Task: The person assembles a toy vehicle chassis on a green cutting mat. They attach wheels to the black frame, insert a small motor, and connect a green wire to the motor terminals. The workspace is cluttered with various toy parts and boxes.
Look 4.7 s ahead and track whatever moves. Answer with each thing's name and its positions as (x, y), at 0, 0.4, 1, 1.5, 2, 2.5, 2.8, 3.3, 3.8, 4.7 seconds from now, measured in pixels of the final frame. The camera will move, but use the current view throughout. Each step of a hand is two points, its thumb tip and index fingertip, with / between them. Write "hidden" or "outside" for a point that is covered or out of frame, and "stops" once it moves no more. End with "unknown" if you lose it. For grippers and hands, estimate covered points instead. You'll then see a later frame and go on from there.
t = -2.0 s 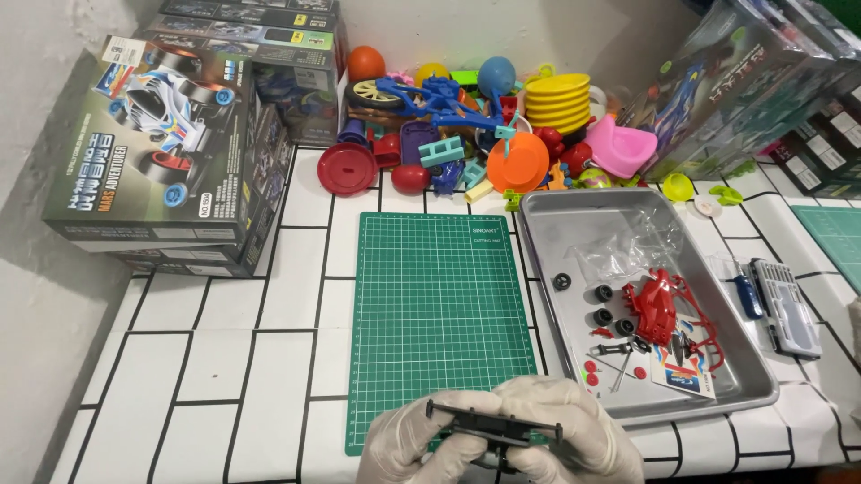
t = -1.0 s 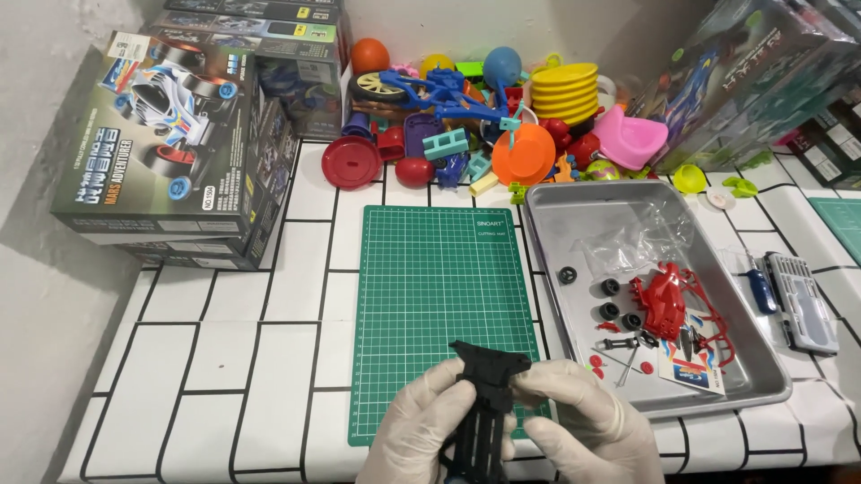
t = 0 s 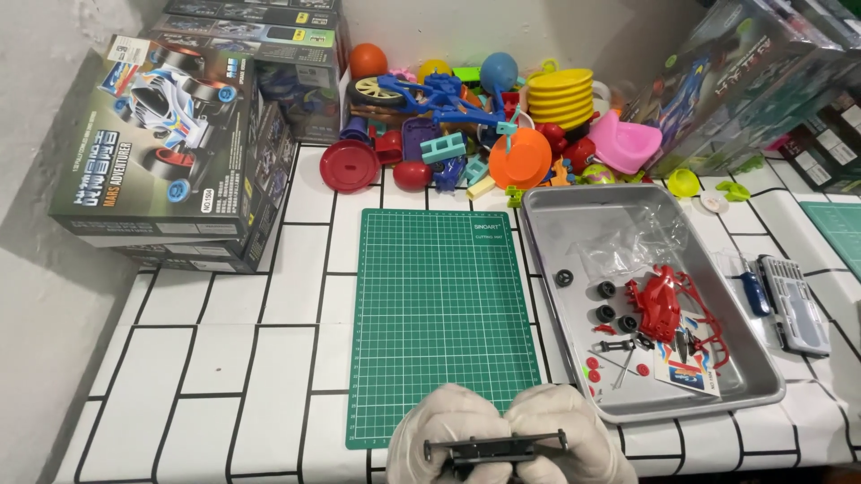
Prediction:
black toy car chassis: (492, 460) (492, 431) (511, 411) (508, 425) (501, 455) (495, 435) (509, 435) (521, 446) (524, 452) (492, 426)
left hand: (525, 425)/(510, 441) (508, 421)/(508, 408) (507, 418)/(504, 385) (500, 421)/(511, 399) (509, 446)/(510, 424) (508, 426)/(506, 426) (499, 424)/(512, 414) (500, 445)/(505, 421) (497, 437)/(504, 427) (470, 398)/(468, 402)
right hand: (522, 447)/(515, 432) (530, 427)/(514, 400) (544, 390)/(519, 362) (528, 435)/(532, 397) (523, 431)/(531, 432) (516, 433)/(534, 439) (524, 439)/(528, 443) (530, 477)/(523, 406) (516, 457)/(516, 431) (516, 395)/(507, 394)

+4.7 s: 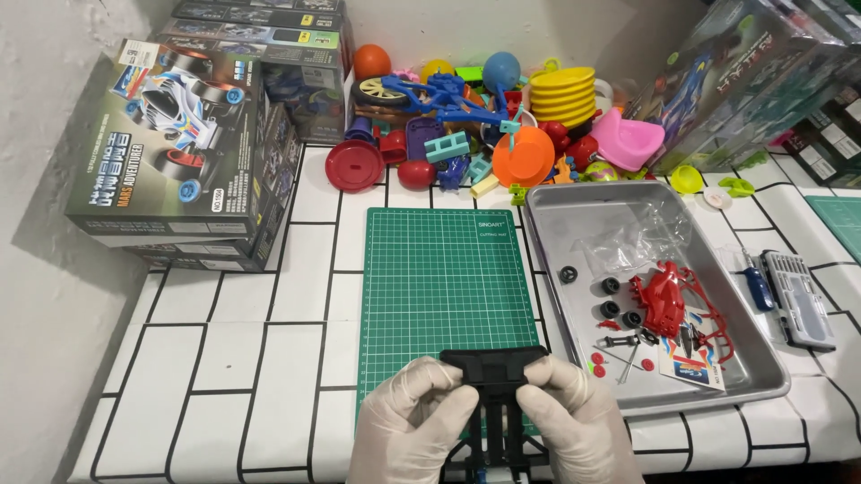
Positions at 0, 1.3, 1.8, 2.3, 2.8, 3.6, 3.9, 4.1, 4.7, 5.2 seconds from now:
black toy car chassis: (495, 419) (494, 414) (495, 412) (487, 407) (489, 403) (486, 400) (493, 382) (489, 355) (475, 288) (467, 281)
left hand: (473, 392)/(471, 395) (477, 379)/(470, 389) (482, 378)/(478, 391) (470, 370)/(470, 384) (472, 391)/(484, 355) (475, 376)/(484, 351) (489, 369)/(524, 367) (484, 337)/(513, 332) (462, 269)/(486, 278) (445, 261)/(484, 264)
right hand: (519, 389)/(509, 388) (517, 394)/(482, 372) (495, 382)/(485, 396) (512, 390)/(489, 388) (505, 399)/(509, 415) (503, 384)/(510, 400) (506, 361)/(518, 377) (519, 333)/(511, 346) (653, 343)/(638, 318) (666, 365)/(661, 346)

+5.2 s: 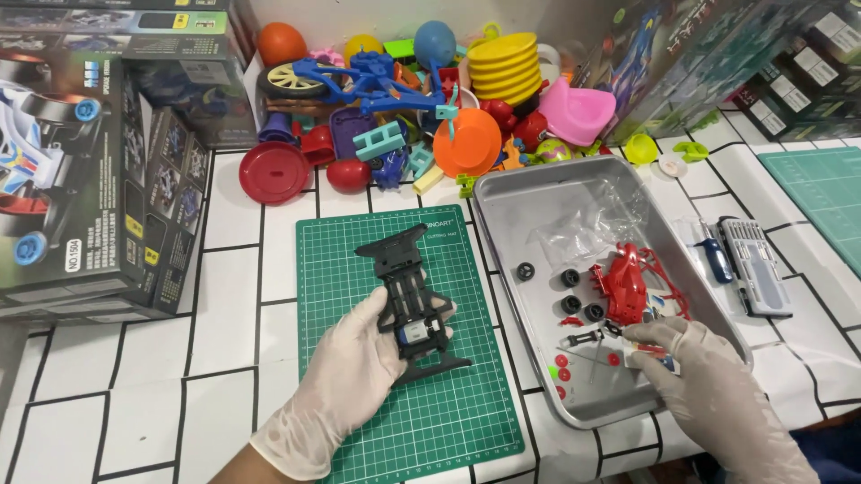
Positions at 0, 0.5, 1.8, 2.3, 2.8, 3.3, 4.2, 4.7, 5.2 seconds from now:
black toy car chassis: (410, 304) (412, 307) (412, 317) (413, 320) (424, 324) (426, 329) (429, 339) (425, 333) (425, 330)
left hand: (382, 286)/(430, 280) (384, 293)/(426, 280) (386, 298)/(430, 284) (389, 299)/(435, 285) (400, 301)/(443, 293) (402, 307)/(446, 301) (406, 312)/(455, 320) (404, 311)/(446, 317) (401, 308)/(443, 307)
right hand: (632, 357)/(627, 336) (555, 377)/(546, 360) (678, 304)/(668, 289) (598, 394)/(582, 372) (582, 344)/(572, 337) (595, 362)/(583, 341) (619, 323)/(603, 298) (650, 330)/(640, 322) (599, 314)/(619, 253)

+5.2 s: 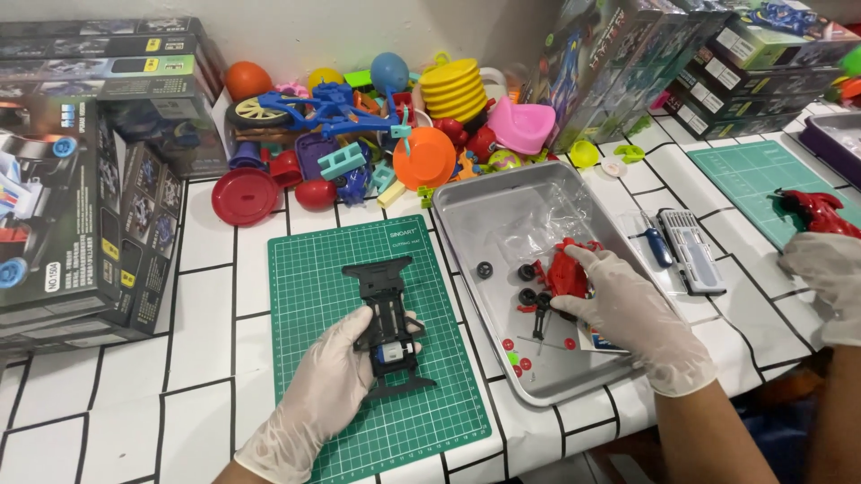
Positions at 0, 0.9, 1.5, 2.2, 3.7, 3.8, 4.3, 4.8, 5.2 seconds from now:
black toy car chassis: (389, 327) (396, 335) (398, 333) (386, 344) stops
left hand: (365, 308)/(406, 305) (370, 314)/(410, 318) (371, 314)/(413, 317) (376, 322)/(394, 310) stops
right hand: (554, 303)/(567, 247) (573, 287)/(586, 255) (544, 310)/(541, 293) (548, 360)/(541, 349) (562, 297)/(575, 295) (561, 298)/(573, 294) (557, 293)/(575, 298) (556, 288)/(571, 306) (582, 284)/(568, 295)

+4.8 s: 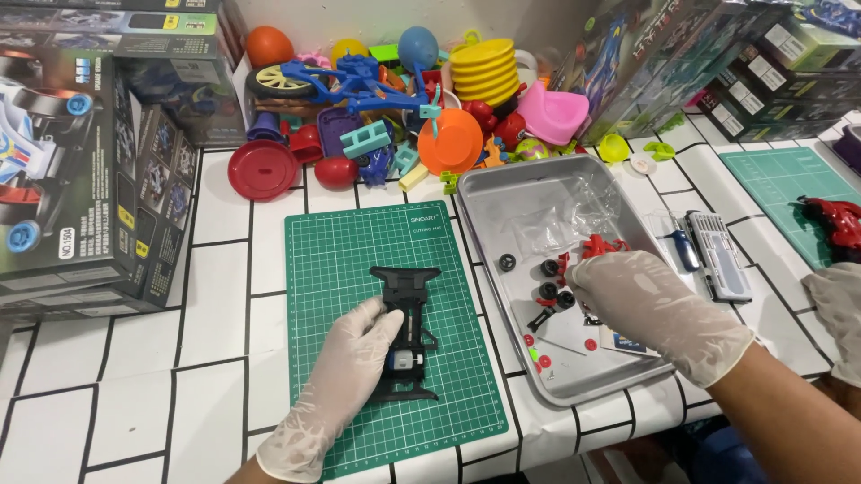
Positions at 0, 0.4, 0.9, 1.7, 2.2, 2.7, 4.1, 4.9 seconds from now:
black toy wheel: (565, 298) (564, 299) (566, 300) (507, 337) (457, 417) (454, 416) (452, 463) (460, 401)
left hand: (401, 314)/(421, 305) (399, 312)/(419, 306) (399, 313)/(417, 307) (385, 326)/(355, 349) (446, 453)/(455, 402) (450, 445)/(443, 410) outside/(445, 460) (415, 412)/(430, 369)
right hand: (580, 286)/(593, 305) (605, 284)/(589, 293) (605, 294)/(583, 299) (516, 352)/(504, 355) (476, 432)/(458, 417) (467, 428)/(450, 417) (459, 463)/(464, 457) (455, 434)/(455, 383)

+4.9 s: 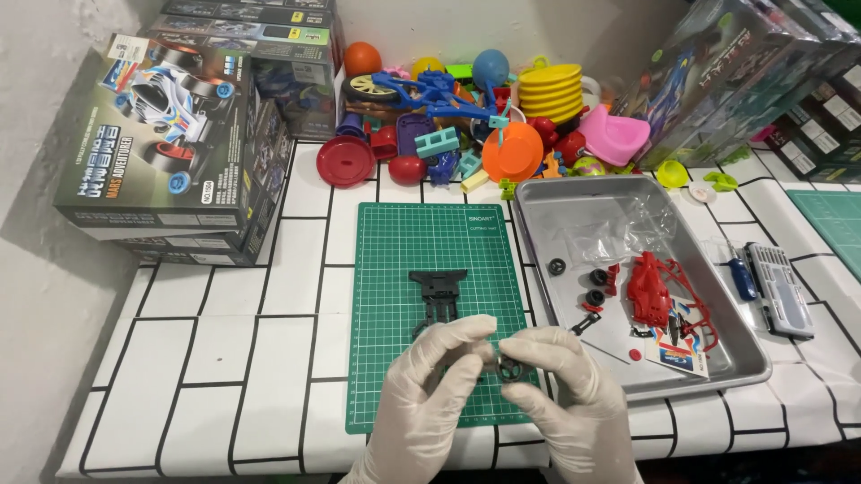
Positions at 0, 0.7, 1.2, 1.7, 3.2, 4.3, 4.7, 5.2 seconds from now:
black toy car chassis: (441, 320) (441, 320) (441, 320) (448, 329) (458, 381) (490, 400) (497, 402) (479, 395)
black toy wheel: (511, 367) (497, 441) (527, 359) (490, 328) (579, 429) (548, 388) (547, 384) (527, 368)
thin metal axle: (485, 427) (474, 414) (516, 318) hidden (523, 386) (517, 380) (506, 372) (493, 362)
left hand: (476, 359)/(491, 327) (458, 384)/(474, 394) (413, 302)/(420, 300) (456, 313)/(422, 302) (462, 376)/(480, 352) (485, 413)/(481, 349) (498, 428)/(489, 352) (479, 393)/(489, 341)
right hand: (507, 390)/(511, 345) (494, 452)/(490, 421) (522, 375)/(521, 346) (482, 328)/(473, 315) (583, 428)/(568, 406) (546, 393)/(532, 371) (546, 386)/(529, 378) (530, 365)/(525, 359)

